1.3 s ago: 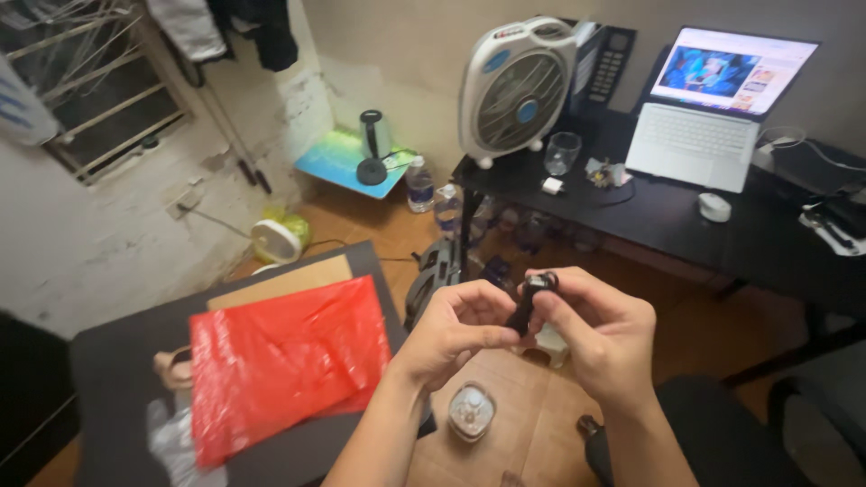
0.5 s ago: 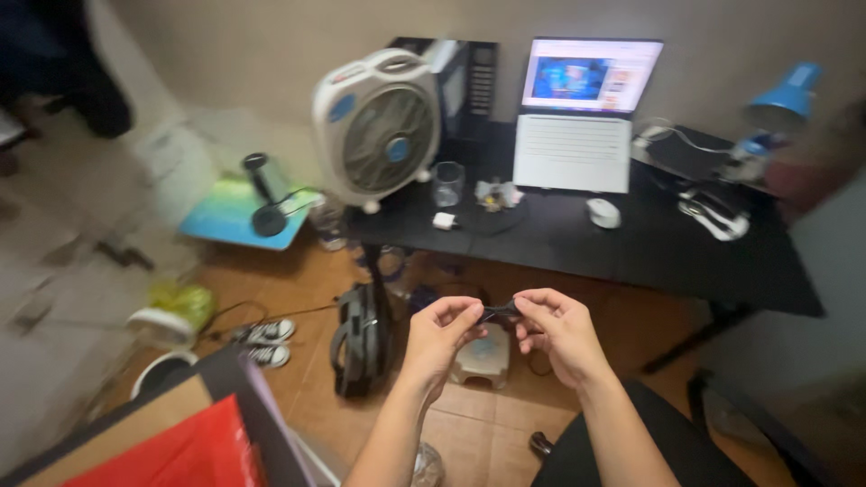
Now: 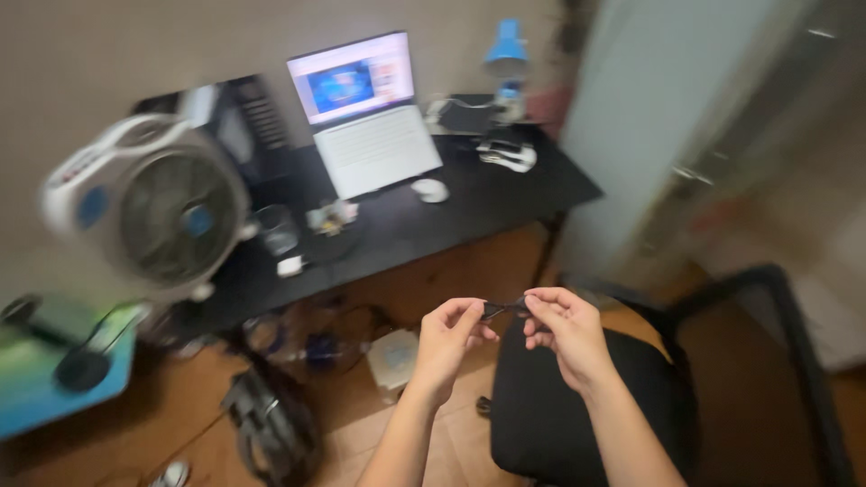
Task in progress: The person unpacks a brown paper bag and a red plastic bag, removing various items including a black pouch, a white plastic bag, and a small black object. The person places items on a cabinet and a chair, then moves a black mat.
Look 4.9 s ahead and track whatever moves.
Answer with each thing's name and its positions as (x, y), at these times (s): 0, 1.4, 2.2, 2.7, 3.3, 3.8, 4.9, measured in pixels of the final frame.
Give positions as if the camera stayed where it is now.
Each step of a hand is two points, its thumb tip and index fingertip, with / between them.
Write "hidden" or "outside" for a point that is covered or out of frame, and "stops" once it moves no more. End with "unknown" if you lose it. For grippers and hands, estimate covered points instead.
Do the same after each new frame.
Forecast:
coiled black cable: (505, 308) outside outside outside outside outside outside
left hand: (478, 304)/(486, 306) outside outside outside outside outside outside
right hand: (533, 299)/(525, 296) outside outside outside outside outside outside

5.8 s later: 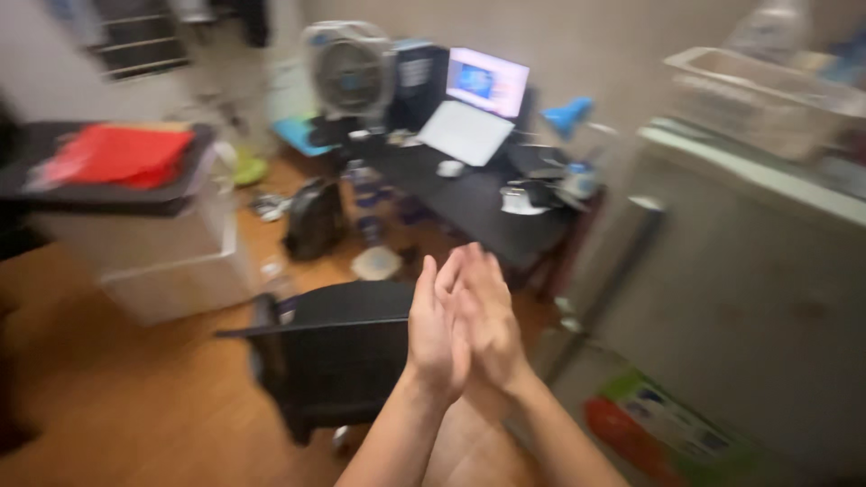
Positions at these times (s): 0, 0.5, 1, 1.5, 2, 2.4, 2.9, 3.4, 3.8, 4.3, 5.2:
red plastic bag: (119, 154) (119, 154) (119, 154) (119, 154) (119, 154) (119, 154) (162, 144) (155, 142) (154, 145) (150, 142) (125, 140)
brown paper bag: (152, 126) (152, 126) (152, 126) (152, 126) (152, 126) (152, 126) (152, 126) (152, 126) (152, 126) (175, 112) (159, 110)
clear plastic glove: (43, 176) (43, 176) (43, 176) (43, 176) (43, 176) (43, 176) (43, 176) (71, 156) (23, 116) (140, 141) (125, 131)
left hand: (427, 265)/(468, 249) (130, 362)/(157, 325) outside/(10, 333) (13, 269)/(16, 262) (41, 214)/(53, 218) (84, 201)/(91, 206) (70, 167)/(55, 164) (66, 163)/(59, 163) (18, 113)/(12, 112) (140, 151)/(142, 154) (84, 117)/(103, 131)
right hand: (469, 299)/(466, 255) (165, 368)/(125, 379) outside (119, 238)/(129, 243) (137, 181)/(156, 193) (161, 148)/(184, 159) (187, 136)/(220, 136) (181, 128)/(194, 131) (182, 130)/(189, 131) (178, 134)/(183, 136) (164, 144)/(166, 147)

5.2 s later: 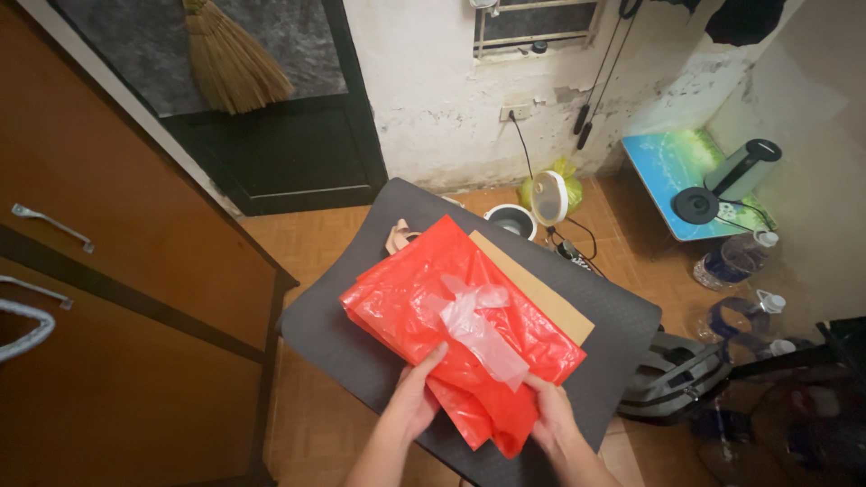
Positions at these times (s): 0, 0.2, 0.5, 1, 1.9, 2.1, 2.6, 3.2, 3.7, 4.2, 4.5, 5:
red plastic bag: (463, 325) (459, 321) (443, 310) (396, 301) (299, 373) (267, 434) outside outside (172, 340) outside outside outside
brown paper bag: (533, 288) (528, 283) (515, 265) (475, 243) (399, 312) (387, 389) outside outside (317, 413) (129, 167) outside outside
clear plastic glove: (474, 325) (471, 318) (454, 309) (404, 300) (295, 384) (264, 440) outside outside (162, 330) outside outside hidden
left hand: (440, 344)/(447, 337) (445, 342)/(446, 329) (432, 329)/(422, 317) (383, 329)/(375, 324) (263, 416)/(260, 398) (220, 477)/(215, 442) outside outside (93, 368)/(37, 303) outside outside unknown
right hand: (523, 371)/(516, 357) (515, 365)/(512, 350) (498, 350)/(501, 335) (457, 335)/(461, 315) (455, 319)/(402, 329) (371, 358)/(338, 372) outside outside/(227, 472) (258, 322)/(266, 308) (175, 14)/outside outside outside

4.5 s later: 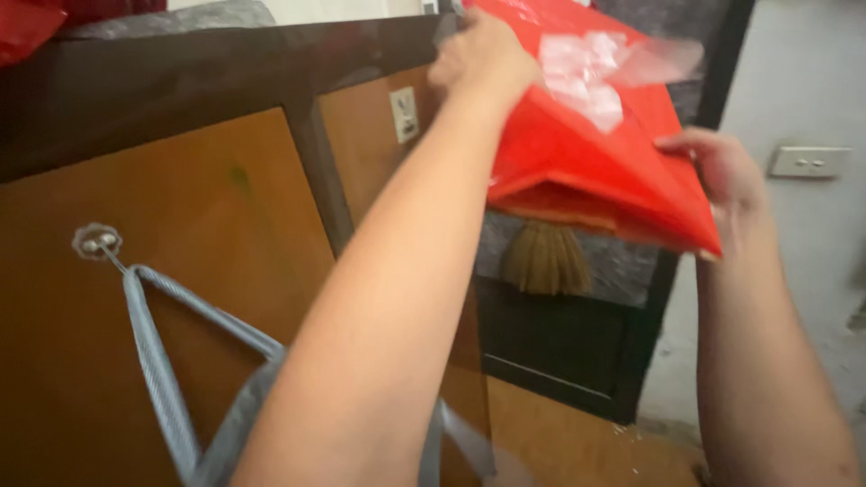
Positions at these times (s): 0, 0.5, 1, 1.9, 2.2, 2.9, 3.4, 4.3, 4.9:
red plastic bag: (595, 129) outside outside outside outside outside hidden hidden hidden
brown paper bag: (575, 221) (463, 67) (367, 11) outside (275, 1) (309, 10) hidden hidden hidden
clear plastic glove: (595, 74) outside outside outside outside hidden hidden hidden hidden
left hand: (536, 72)/(467, 18) outside outside (392, 31)/(376, 3) outside outside (569, 111)/(562, 126) outside outside
right hand: (669, 140)/(632, 128) (522, 10)/(506, 18) outside outside (405, 8)/outside outside/(418, 2) (551, 131)/(543, 139) outside outside

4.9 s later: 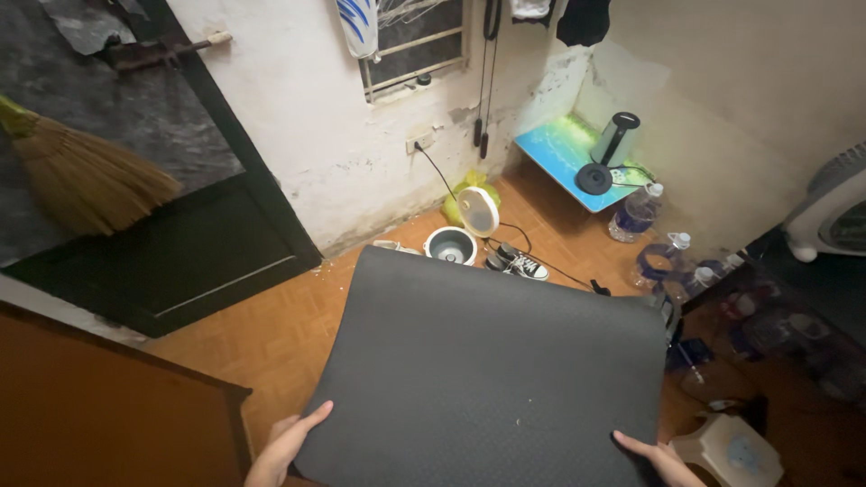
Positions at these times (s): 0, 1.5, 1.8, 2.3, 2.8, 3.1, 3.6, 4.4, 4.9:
folded black mat: (487, 379) (466, 277) (426, 270) (402, 277) (484, 330) (487, 354) (483, 352) (499, 362) (494, 370)
left hand: (330, 407)/(322, 424) (156, 351)/(198, 359) (314, 346)/(365, 329) (329, 359)/(319, 342) (475, 447)/(459, 416) (480, 462)/(464, 433) (373, 449)/(349, 470) (332, 440)/(314, 425) (325, 449)/(305, 449)
right hand: (615, 428)/(628, 432) (619, 309)/(594, 306) (567, 286)/(542, 281) (544, 309)/(527, 290) (640, 365)/(629, 347) (635, 386)/(621, 371) (614, 385)/(610, 390) (642, 371)/(652, 385) (624, 376)/(633, 402)

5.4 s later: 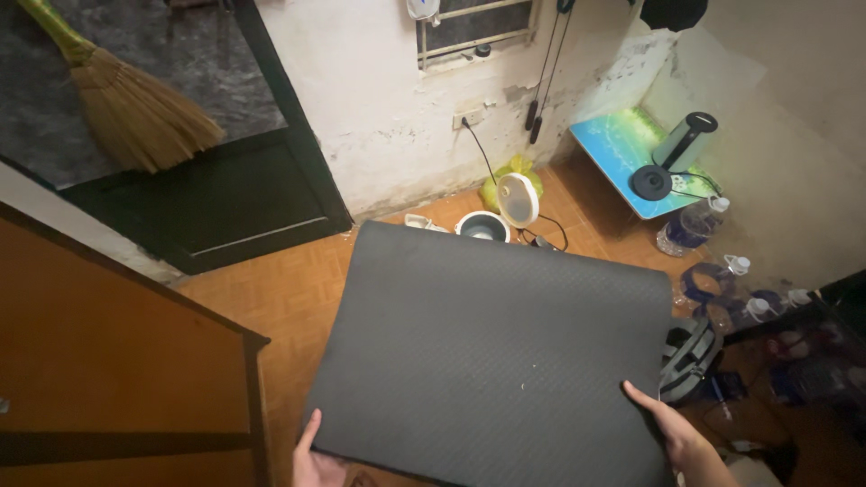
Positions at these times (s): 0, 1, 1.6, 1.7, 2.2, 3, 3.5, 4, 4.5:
folded black mat: (494, 354) (491, 350) (490, 348) (488, 347) (487, 353) (490, 338) (481, 359) (467, 389) (433, 431)
left hand: (317, 413)/(334, 404) (340, 394)/(345, 389) (351, 398)/(357, 394) (354, 397)/(358, 391) (352, 405)/(356, 394) (344, 385)/(334, 380) (332, 431)/(317, 420) (312, 485)/(296, 469) outside
right hand: (627, 387)/(625, 415) (627, 402)/(623, 411) (620, 401)/(602, 420) (618, 399)/(606, 423) (617, 409)/(616, 432) (630, 380)/(613, 397) (624, 385)/(609, 404) (608, 405)/(597, 427) (583, 415)/(584, 427)

